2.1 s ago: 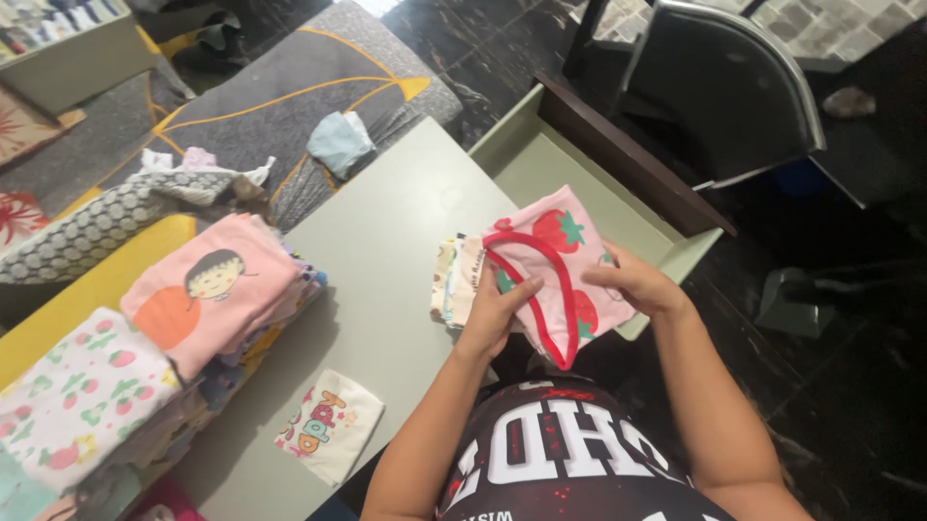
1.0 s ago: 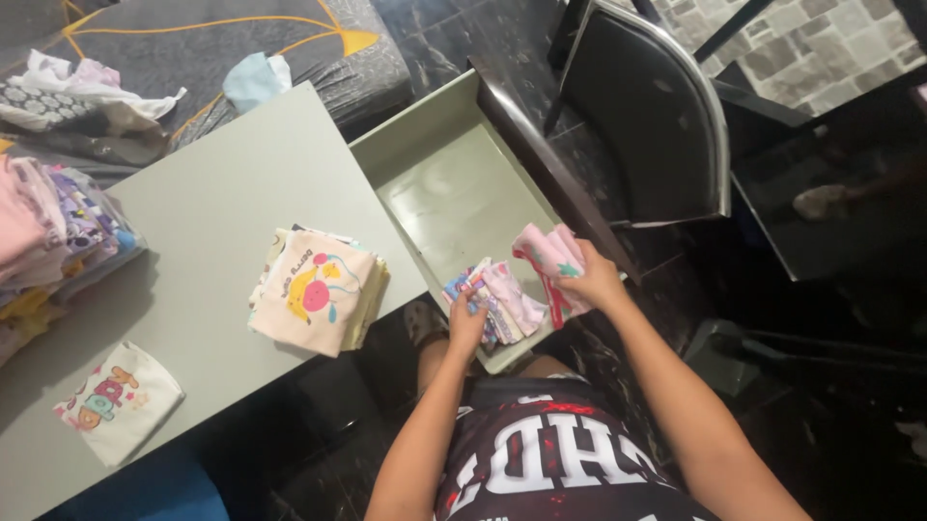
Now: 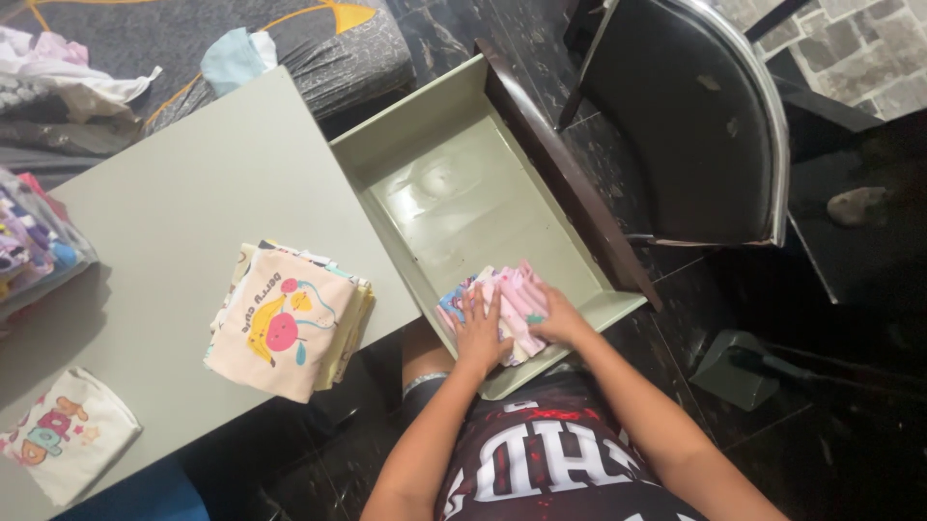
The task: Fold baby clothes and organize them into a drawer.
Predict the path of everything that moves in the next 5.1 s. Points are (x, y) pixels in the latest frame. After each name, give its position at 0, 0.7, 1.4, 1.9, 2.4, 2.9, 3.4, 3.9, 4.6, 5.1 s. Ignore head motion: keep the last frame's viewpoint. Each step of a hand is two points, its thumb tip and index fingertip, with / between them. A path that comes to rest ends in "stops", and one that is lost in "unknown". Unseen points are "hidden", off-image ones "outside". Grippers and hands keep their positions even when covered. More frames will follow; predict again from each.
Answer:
pink strawberry-print garment with red trim: (524, 305) (523, 300) (516, 298) (562, 278) (522, 306) (531, 309) (528, 315) (516, 308) (534, 306) (534, 306)
white garment with colorful Happy print: (70, 434) (70, 434) (70, 434) (70, 434) (70, 434) (70, 434) (70, 434) (70, 434) (70, 434) (102, 427)
pink garment with small dark dots: hidden (548, 287) (548, 287) (548, 287) (548, 287) (540, 300) (539, 292) (530, 284) (549, 284) (549, 284)
left hand: (509, 345)/(493, 285) (516, 343)/(484, 291) (504, 348)/(512, 314) (501, 340)/(512, 318) (512, 352)/(498, 295) (531, 343)/(528, 294) (522, 340)/(519, 295) (502, 356)/(486, 313) (65, 495)/(21, 490) (87, 437)/(96, 422)
right hand: (532, 327)/(539, 276) (509, 313)/(534, 289) (520, 321)/(528, 272) (575, 279)/(577, 256) (517, 325)/(534, 281) (525, 311)/(529, 295) (528, 280)/(515, 290) (516, 299)/(533, 281) (169, 466)/(175, 437) (135, 430)/(143, 373)

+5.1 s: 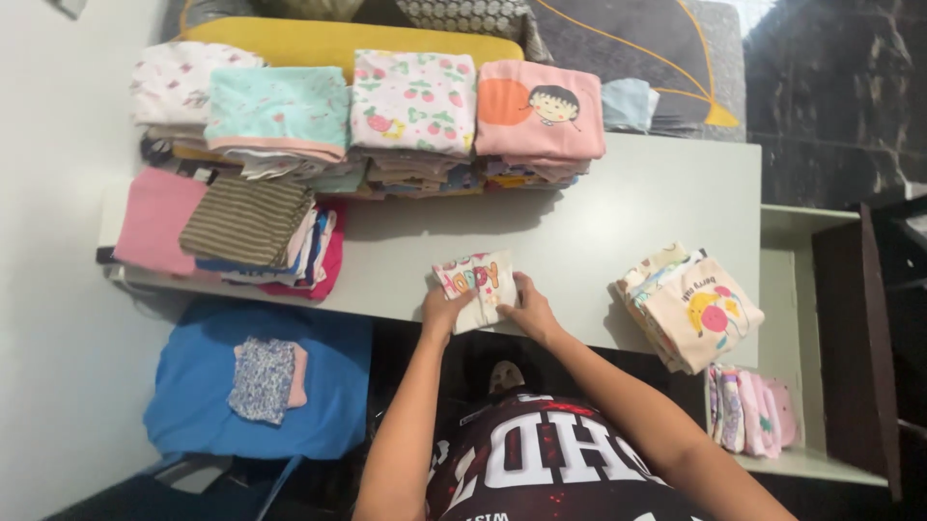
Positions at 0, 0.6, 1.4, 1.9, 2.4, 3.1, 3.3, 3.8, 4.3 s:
white garment with colorful Happy print: (477, 289) (627, 365) (861, 449) (866, 434) (866, 411) (815, 400) (804, 398) (765, 414) (814, 405)
pink garment with small dark dots: (782, 412) (782, 412) (782, 412) (760, 423) (770, 424) (763, 408) (778, 413) (773, 398) (775, 416)
left hand: (470, 290)/(463, 282) (607, 417)/(635, 380) (812, 419)/(828, 423) (770, 399)/(788, 393) (776, 406)/(777, 407) (765, 403)/(766, 405) (777, 410)/(788, 417) (769, 418)/(789, 407) (767, 409)/(771, 408)
right hand: (500, 307)/(519, 273) (645, 372)/(610, 363) (867, 459)/(866, 440) (865, 444)/(877, 434) (863, 429)/(877, 415) (822, 420)/(832, 403) (810, 420)/(815, 397) (746, 414)/(747, 406) (816, 434)/(816, 407)

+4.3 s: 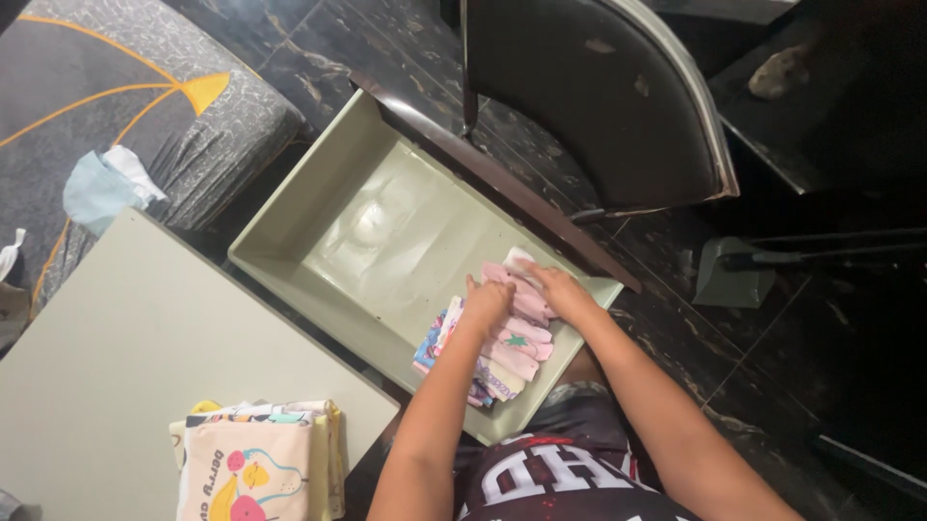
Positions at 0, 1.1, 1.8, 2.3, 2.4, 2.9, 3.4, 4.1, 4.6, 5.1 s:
white garment with colorful Happy print: (521, 265) (637, 377) (477, 362) (607, 306) (602, 305) (468, 373) outside outside (529, 338) (533, 304)
pink garment with small dark dots: (519, 294) (543, 349) (467, 407) (469, 367) (462, 367) (409, 399) outside outside stops
left hand: (506, 301)/(509, 293) (497, 379)/(518, 347) (418, 341)/(482, 316) (441, 371)/(467, 336) (426, 383)/(456, 341) (394, 411)/(397, 370) outside outside (508, 340)/(517, 334) (519, 310)/(526, 295)
right hand: (547, 286)/(527, 260) (584, 367)/(572, 340) (528, 433)/(506, 431) (628, 323)/(614, 308) (620, 321)/(598, 305) (446, 425)/(449, 406) outside outside (558, 357)/(545, 327) (539, 320)/(531, 290)

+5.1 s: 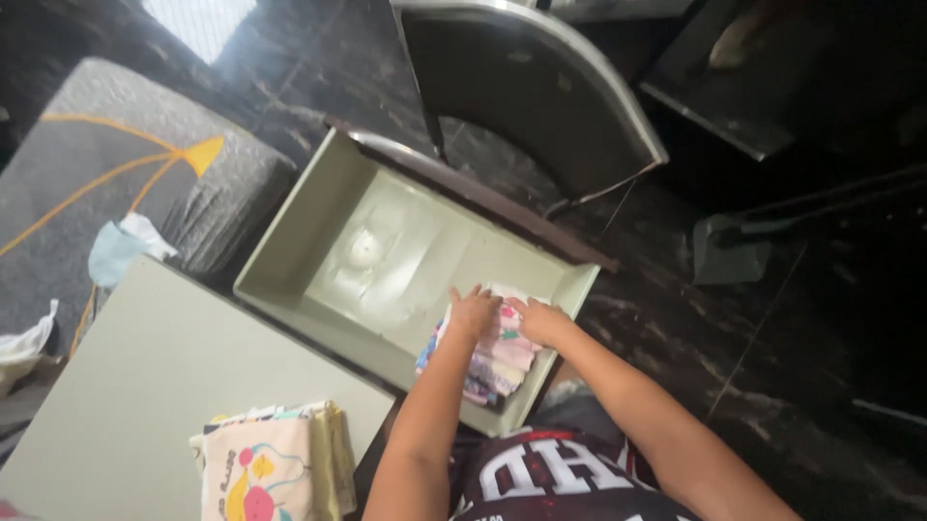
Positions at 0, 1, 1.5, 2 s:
white garment with colorful Happy print: (508, 304) (501, 314) (489, 332) (489, 332)
left hand: (495, 311)/(501, 297) (498, 335)/(498, 306) (454, 401)/(443, 370) outside
right hand: (515, 317)/(505, 291) (500, 355)/(513, 304) (460, 428)/(434, 374) outside

